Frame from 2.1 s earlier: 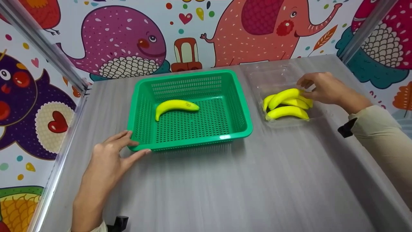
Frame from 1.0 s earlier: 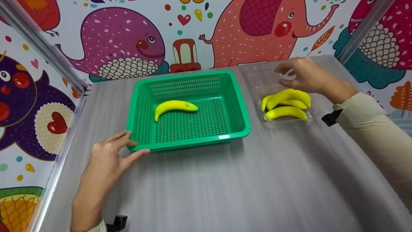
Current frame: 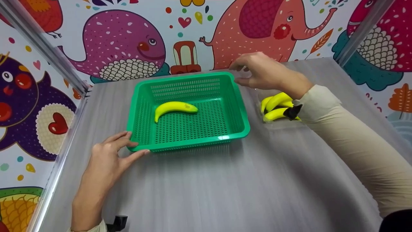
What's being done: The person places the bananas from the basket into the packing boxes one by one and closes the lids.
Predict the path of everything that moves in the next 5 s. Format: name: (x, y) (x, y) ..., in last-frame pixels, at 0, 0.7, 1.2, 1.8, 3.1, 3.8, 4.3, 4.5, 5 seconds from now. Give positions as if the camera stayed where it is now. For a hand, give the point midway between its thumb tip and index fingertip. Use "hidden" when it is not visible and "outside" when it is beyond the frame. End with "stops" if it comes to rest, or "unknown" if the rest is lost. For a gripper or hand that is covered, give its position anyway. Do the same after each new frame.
right hand: (232, 80) (211, 85) (195, 89) (183, 99) (174, 109) (173, 112) (178, 112) stops

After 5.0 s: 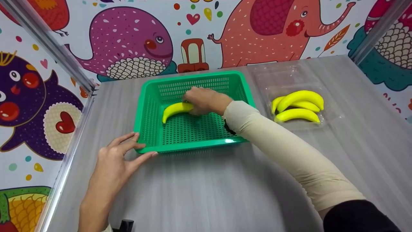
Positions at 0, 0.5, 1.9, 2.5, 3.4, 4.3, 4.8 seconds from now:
yellow banana: (182, 107) (182, 102) (197, 91) (211, 92) (239, 88) (267, 92) (283, 95)
right hand: (187, 112) (187, 108) (205, 98) (218, 99) (247, 96) (273, 99) (289, 102)

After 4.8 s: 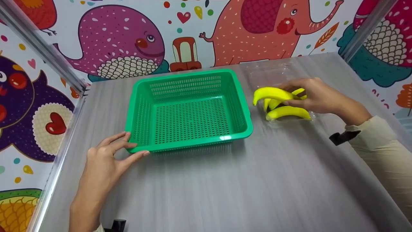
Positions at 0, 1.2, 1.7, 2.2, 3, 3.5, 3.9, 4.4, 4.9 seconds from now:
yellow banana: (274, 93) (290, 101) (292, 105) (293, 105) (293, 107) stops
left hand: (141, 151) (141, 152) (142, 152) (142, 151) (144, 149) (177, 123) (230, 97) (257, 86) (263, 82)
right hand: (279, 99) (297, 107) (298, 110) (298, 110) (300, 109) (307, 93) (308, 85) (310, 81) (311, 80)

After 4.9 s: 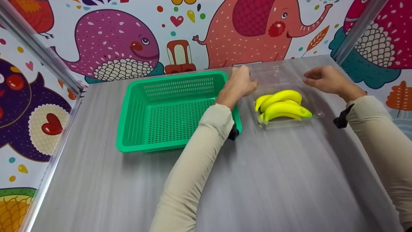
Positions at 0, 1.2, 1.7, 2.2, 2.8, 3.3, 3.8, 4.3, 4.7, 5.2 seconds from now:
clear plastic clamshell box: (276, 93) (276, 93) (277, 92) (279, 89) (282, 89) (283, 93) (286, 100) (285, 102) stops
left hand: (253, 83) (252, 82) (252, 83) (249, 77) (252, 77) (254, 83) (256, 95) (260, 108) (258, 117) (262, 121)
right hand: (302, 81) (298, 83) (300, 83) (301, 84) (302, 85) (307, 81) (315, 89) (319, 100) (320, 108) (322, 113)

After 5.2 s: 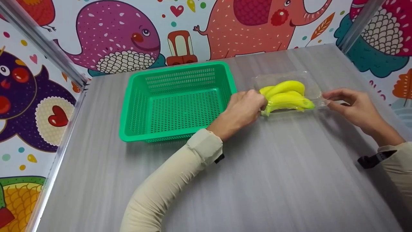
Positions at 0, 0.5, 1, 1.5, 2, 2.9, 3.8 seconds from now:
left hand: (263, 111) (265, 116) (277, 117) (268, 120) (264, 114) (266, 117) (263, 118)

